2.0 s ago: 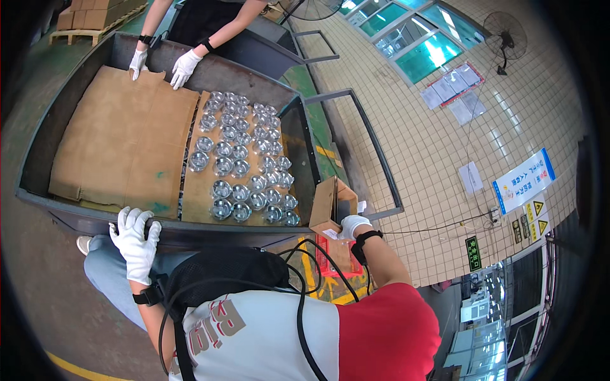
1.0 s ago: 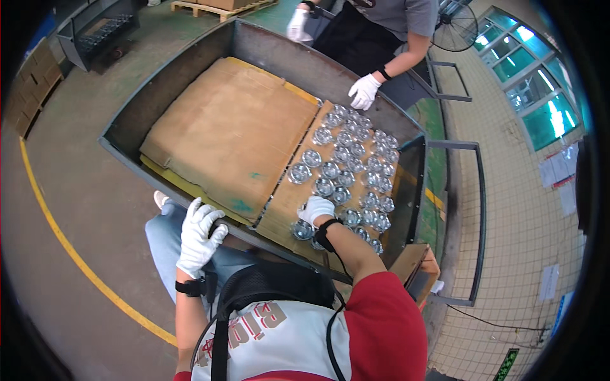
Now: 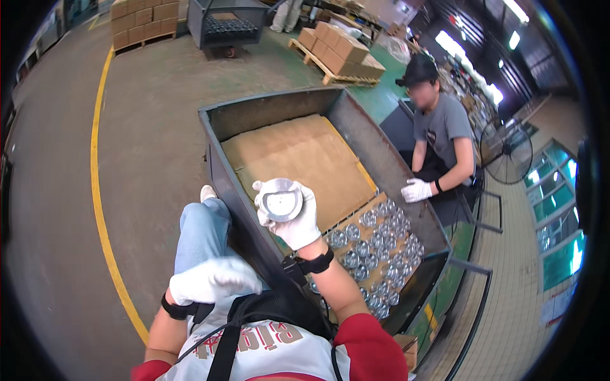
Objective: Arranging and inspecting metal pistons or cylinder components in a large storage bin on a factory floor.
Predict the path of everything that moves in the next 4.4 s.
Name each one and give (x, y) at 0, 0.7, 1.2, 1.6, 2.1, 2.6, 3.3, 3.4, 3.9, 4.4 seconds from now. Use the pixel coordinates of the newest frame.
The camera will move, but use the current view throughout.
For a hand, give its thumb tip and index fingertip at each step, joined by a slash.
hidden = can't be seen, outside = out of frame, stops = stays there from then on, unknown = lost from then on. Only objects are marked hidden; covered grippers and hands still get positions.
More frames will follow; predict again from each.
shiny metal piston: (281, 200) (239, 222) (194, 233) (186, 221) (213, 242) (217, 239) (152, 252) (151, 255) (154, 274) (148, 271)
left hand: (237, 293)/(256, 286) (153, 337)/(164, 323) (176, 212)/(199, 200) (161, 202)/(201, 205) (192, 233)/(226, 238) (205, 235)/(234, 237) (137, 234)/(168, 224) (137, 239)/(165, 228) (139, 262)/(164, 256) (140, 257)/(166, 253)
right hand: (298, 180)/(259, 184) (247, 190)/(225, 202) (202, 203)/(195, 203) (197, 241)/(202, 204) (234, 240)/(223, 229) (241, 237)/(233, 230) (199, 244)/(197, 227) (213, 236)/(212, 218) (273, 257)/(268, 244) (281, 259)/(274, 254)

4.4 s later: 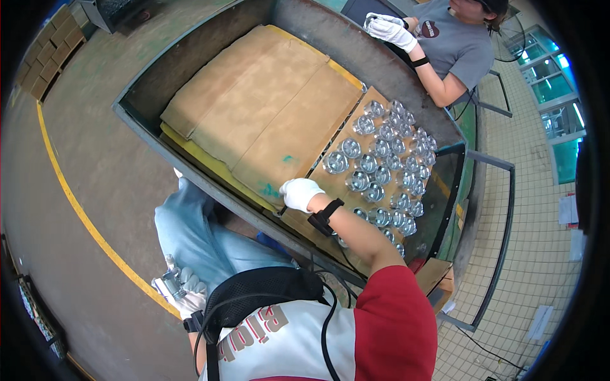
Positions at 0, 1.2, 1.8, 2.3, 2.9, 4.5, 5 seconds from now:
shiny metal piston: (171, 284) (192, 235) (298, 158) (327, 185) hidden hidden hidden
left hand: (158, 275)/(176, 256) (163, 226)/(186, 204) (196, 211)/(209, 196) (176, 249)/(182, 237) (164, 267)/(168, 253) (93, 235)/(94, 239) (43, 124)/(43, 125)
right hand: (291, 197)/(281, 193) (254, 212)/(252, 175) (293, 181)/(300, 169) (317, 185)/(323, 181) (303, 135)/(297, 135) unknown

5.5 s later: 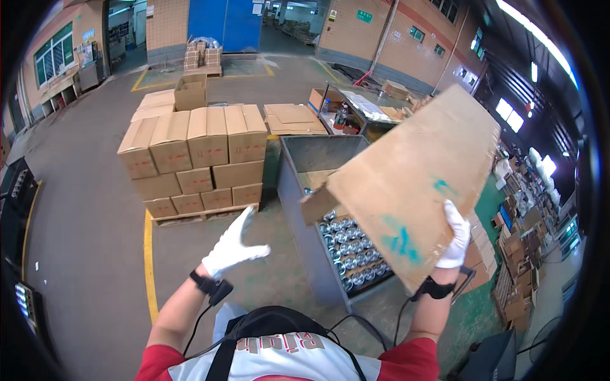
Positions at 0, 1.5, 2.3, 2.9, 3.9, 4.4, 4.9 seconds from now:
cardboard sheet with green stains: (412, 181) (361, 92) (292, 89) stops
left hand: (268, 251)/(251, 211) (302, 79)/(301, 80) (247, 177)/(242, 179) (265, 154)/(265, 153) (111, 267)/(112, 271) (151, 330)/(153, 333) (78, 170)/(76, 172)
right hand: (447, 207)/(446, 192) (373, 68)/(368, 70) (312, 203)/(310, 208) (315, 187)/(314, 187) (145, 201)/(148, 200) (124, 168)/(123, 171) (134, 148)/(136, 148)

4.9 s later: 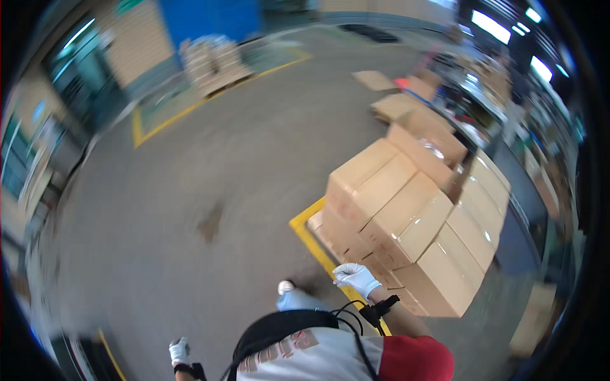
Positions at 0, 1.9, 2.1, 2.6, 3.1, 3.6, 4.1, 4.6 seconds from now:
cardboard sheet with green stains: (375, 80) (375, 80) (375, 80) (375, 80) (356, 93) (370, 48) (413, 50) (400, 101)
white work glove: hidden (318, 51) (332, 44) (334, 58) (337, 48) (340, 40) (362, 32) (380, 33)
left hand: (194, 343)/(194, 347) (320, 52)/(321, 56) (332, 44)/(333, 46) (337, 56)/(336, 56) (334, 64)/(332, 63) (341, 40)/(340, 40) (361, 33)/(358, 32) (379, 33)/(376, 32)
right hand: (339, 279)/(334, 275) (346, 86)/(344, 89) (353, 93)/(351, 94) (356, 102)/(356, 104) (353, 110)/(354, 115) (373, 60)/(374, 59) (418, 38)/(421, 36) (395, 87)/(402, 92)

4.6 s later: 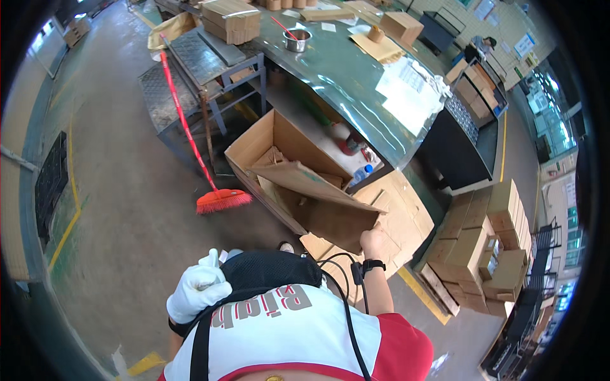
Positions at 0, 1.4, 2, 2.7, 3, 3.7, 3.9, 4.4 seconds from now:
cardboard sheet with green stains: (319, 200) (373, 238) (373, 238) (373, 238) (373, 238) (373, 238) hidden hidden
white work glove: (206, 276) (202, 192) (324, 331) (451, 345) (469, 340) (491, 344) (488, 353) (519, 289)
left hand: (229, 288)/(215, 297) (200, 216)/(192, 210) (325, 340)/(314, 337) (474, 325)/(469, 331) (487, 322)/(484, 326) (503, 325)/(499, 330) (501, 324)/(499, 324) (521, 290)/(518, 290)
right hand: (369, 233)/(377, 221) (277, 266)/(278, 261) (234, 349)/(230, 348) (291, 376)/(288, 376) outside (490, 351)/(488, 352) (494, 350)/(492, 352) (522, 286)/(518, 289)

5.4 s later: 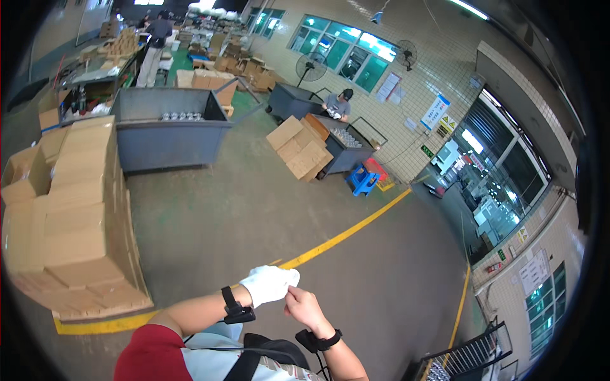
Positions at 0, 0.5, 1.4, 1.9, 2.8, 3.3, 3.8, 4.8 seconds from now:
small open cardboard box: hidden hidden (360, 139) (360, 139) (360, 139) (360, 139) (360, 139) (347, 131)
white work glove: (289, 280) (360, 233) (367, 170) (356, 148) hidden hidden hidden hidden
left hand: (290, 285)/(288, 284) (351, 244)/(355, 244) (365, 186)/(366, 186) (363, 160)/(363, 159) (352, 153)/(349, 157) (357, 164)/(353, 168) (367, 162)/(362, 159) (366, 161)/(362, 159)
right hand: (286, 293)/(282, 293) (365, 238)/(361, 233) (374, 165)/(365, 161) (356, 142)/(346, 145) (348, 164)/(346, 167) (344, 170)/(345, 176) (341, 144)/(337, 146) (340, 139)/(340, 136)

